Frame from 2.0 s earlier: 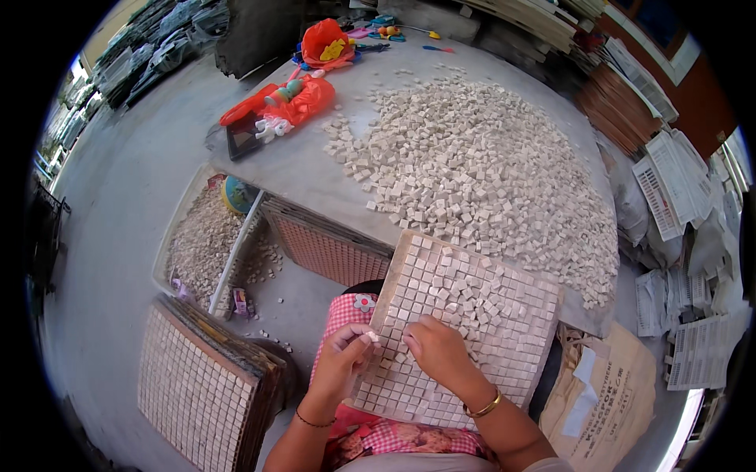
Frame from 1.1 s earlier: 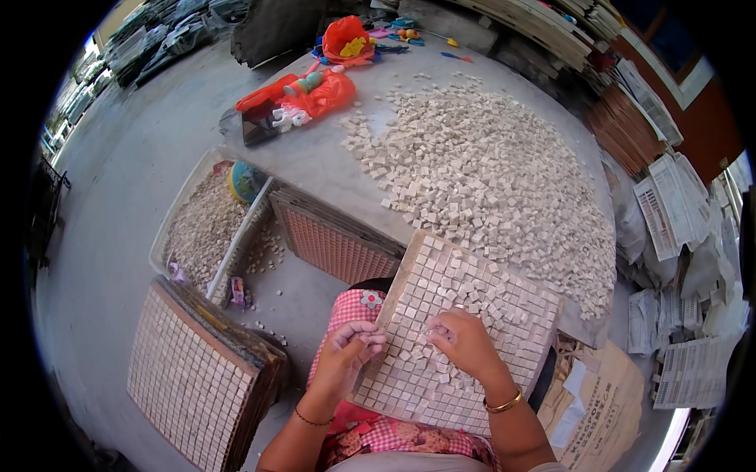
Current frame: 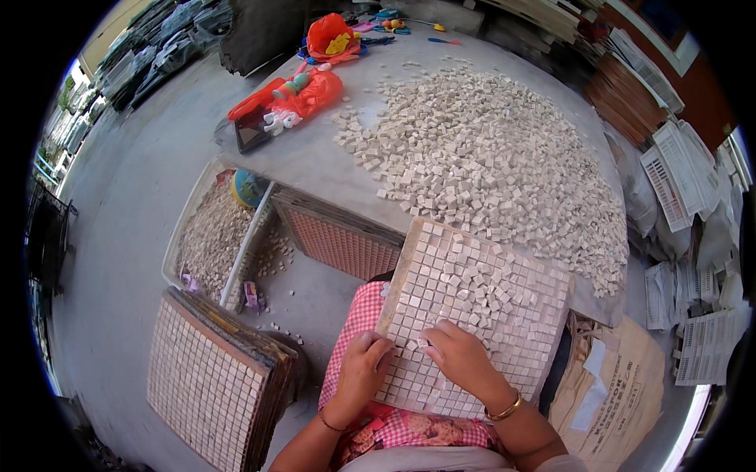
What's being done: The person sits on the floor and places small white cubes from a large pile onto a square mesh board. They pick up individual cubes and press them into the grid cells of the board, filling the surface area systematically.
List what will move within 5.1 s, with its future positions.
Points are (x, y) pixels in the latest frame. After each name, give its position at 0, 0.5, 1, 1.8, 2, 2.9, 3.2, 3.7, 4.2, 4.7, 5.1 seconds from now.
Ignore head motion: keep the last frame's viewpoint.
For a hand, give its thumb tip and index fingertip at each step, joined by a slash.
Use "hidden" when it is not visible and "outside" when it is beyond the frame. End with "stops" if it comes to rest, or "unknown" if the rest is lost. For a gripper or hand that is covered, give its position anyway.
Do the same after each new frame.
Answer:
small white cube: (423, 342) (434, 348) (408, 361) hidden hidden hidden hidden hidden hidden hidden hidden
small white cube: hidden hidden hidden hidden hidden hidden hidden hidden (469, 349) (473, 354) (487, 354)
left hand: (390, 354)/(390, 347) (390, 360)/(389, 354) (378, 362)/(379, 356) (408, 352)/(403, 348) (410, 346)/(404, 342) (385, 346)/(387, 341) (415, 350)/(415, 342) (413, 326)/(416, 320) (423, 315)/(425, 305) (425, 329)/(425, 305) (421, 324)/(417, 297)
right hand: (426, 352)/(426, 338) (438, 347)/(426, 344) (414, 362)/(406, 361) (417, 360)/(420, 356) (424, 352)/(425, 349) (475, 346)/(466, 344) (459, 353)/(459, 348) (437, 335)/(441, 329) (476, 346)/(468, 349) (481, 352)/(473, 356) (496, 351)/(485, 354)

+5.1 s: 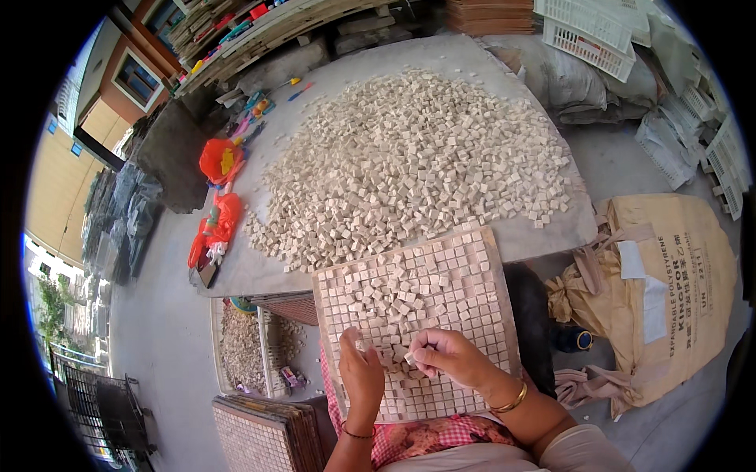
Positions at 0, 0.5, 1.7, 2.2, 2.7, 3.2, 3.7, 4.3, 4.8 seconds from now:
left hand: (369, 349)/(352, 329) (363, 343)/(352, 325) (342, 367)/(344, 366) (360, 367)/(359, 362) (360, 372)/(360, 366) (357, 377)/(356, 371) (356, 374)/(356, 370) (359, 376)/(358, 371) (361, 377)/(359, 372)
right hand: (415, 353)/(413, 358) (417, 350)/(414, 355) (364, 339)/(363, 330) (376, 342)/(375, 334) (382, 361)/(379, 350) (375, 358)/(373, 348) (374, 330)/(376, 326) (384, 347)/(385, 341) (373, 344)/(377, 341)

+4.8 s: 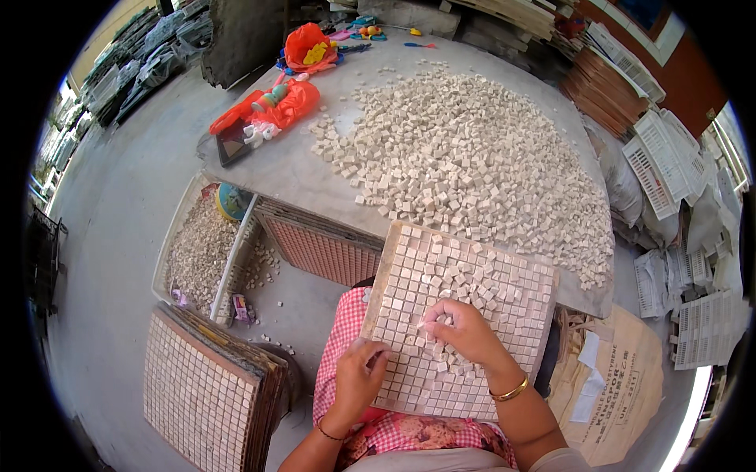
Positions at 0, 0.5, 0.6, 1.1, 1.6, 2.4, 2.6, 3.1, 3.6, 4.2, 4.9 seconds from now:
small white cube: (422, 326) (411, 336) (405, 347) hidden hidden hidden hidden hidden hidden hidden hidden
small white cube: hidden hidden hidden hidden (459, 339) (437, 348) hidden hidden hidden hidden hidden
left hand: (385, 354)/(386, 347) (401, 353)/(403, 346) (402, 352)/(408, 350) (342, 337)/(355, 347) (407, 359)/(406, 348) (399, 345)/(402, 336) (399, 346)/(398, 340) (399, 349)/(398, 345) (400, 342)/(400, 340) (413, 363)/(415, 353) (418, 355)/(421, 351)
right hand: (427, 325)/(429, 323) (418, 335)/(419, 333) (418, 342)/(416, 339) (416, 345)/(416, 340) (463, 337)/(457, 334) (437, 351)/(441, 340) (427, 346)/(432, 338) (423, 329)/(431, 326) (436, 324)/(440, 322) (428, 338)/(433, 336) (442, 370)/(448, 359)

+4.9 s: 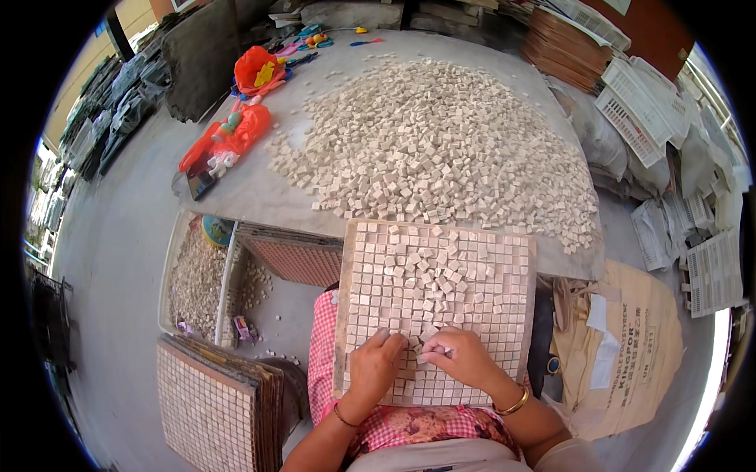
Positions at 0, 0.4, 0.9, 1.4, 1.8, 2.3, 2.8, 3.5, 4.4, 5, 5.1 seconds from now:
left hand: (400, 347)/(402, 343) (399, 347)/(401, 343) (427, 356)/(428, 361) (410, 338)/(409, 339) (410, 321)/(408, 317) (416, 324)/(416, 322) (404, 325)/(404, 317) (398, 325)/(398, 320) (411, 317)/(407, 312) (417, 326)/(406, 320) (405, 326)/(397, 322)
right hand: (424, 359)/(429, 347) (418, 353)/(426, 347) (434, 352)/(430, 350) (482, 324)/(479, 329) (467, 314)/(465, 307) (490, 297)/(477, 298) (467, 306)/(471, 306) (434, 331)/(437, 322) (477, 315)/(472, 310) (473, 329)/(471, 330) (470, 327)/(467, 322)

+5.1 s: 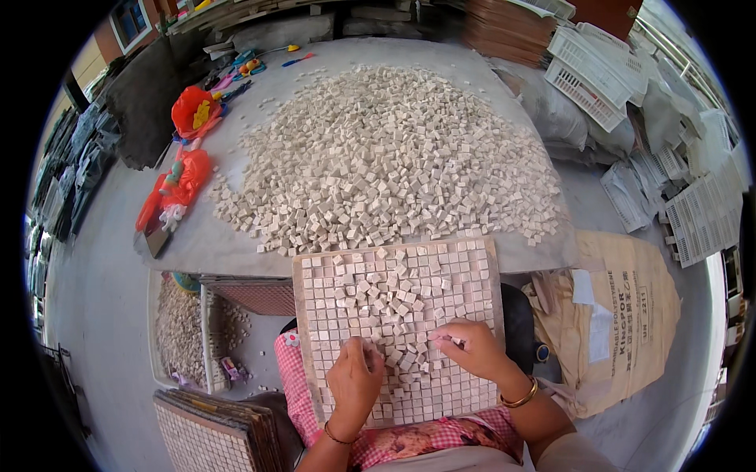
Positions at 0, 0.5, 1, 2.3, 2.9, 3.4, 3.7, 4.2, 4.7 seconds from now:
handful of small white cubes: hidden hidden hidden (349, 362) (359, 391) hidden hidden hidden hidden
left hand: (374, 352)/(364, 350) (379, 351)/(375, 338) (354, 346)/(347, 336) (347, 356)/(356, 356) (350, 363)/(363, 362) (155, 351)/(166, 348) (341, 360)/(335, 348) (368, 361)/(368, 347) (378, 355)/(382, 342)
right hand: (438, 344)/(434, 339) (395, 350)/(396, 346) (400, 353)/(393, 346) (395, 349)/(392, 342) (372, 402)/(360, 391) (461, 353)/(458, 344) (423, 359)/(421, 348) (387, 349)/(385, 344) (427, 343)/(420, 343)

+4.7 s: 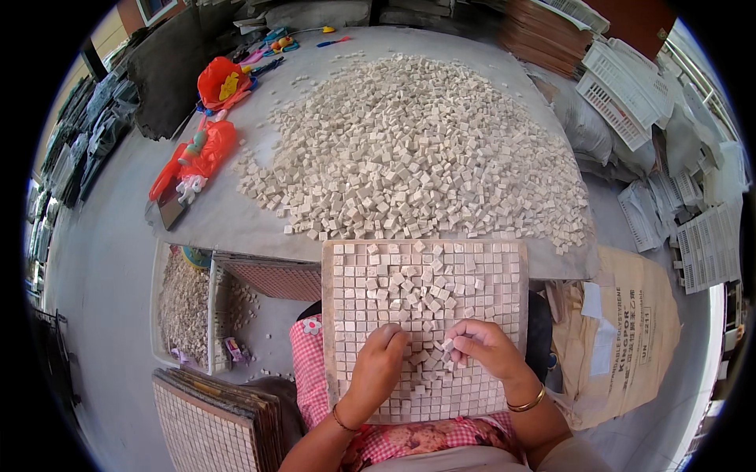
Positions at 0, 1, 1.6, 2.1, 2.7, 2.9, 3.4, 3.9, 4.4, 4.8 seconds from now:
left hand: (401, 349)/(406, 336) (414, 373)/(416, 367) (422, 392)/(423, 387) (414, 387)/(417, 381) (423, 352)/(425, 343) (424, 348)/(425, 341) (417, 361)/(423, 353) (400, 363)/(399, 355) (399, 345)/(400, 341) (405, 358)/(407, 352)
right hand: (454, 341)/(446, 341) (473, 354)/(470, 346) (470, 363)/(471, 349) (465, 359)/(463, 344) (467, 358)/(465, 345) (463, 358)/(461, 347) (459, 360)/(462, 348) (432, 362)/(431, 348) (423, 338)/(424, 334) (429, 363)/(427, 348)

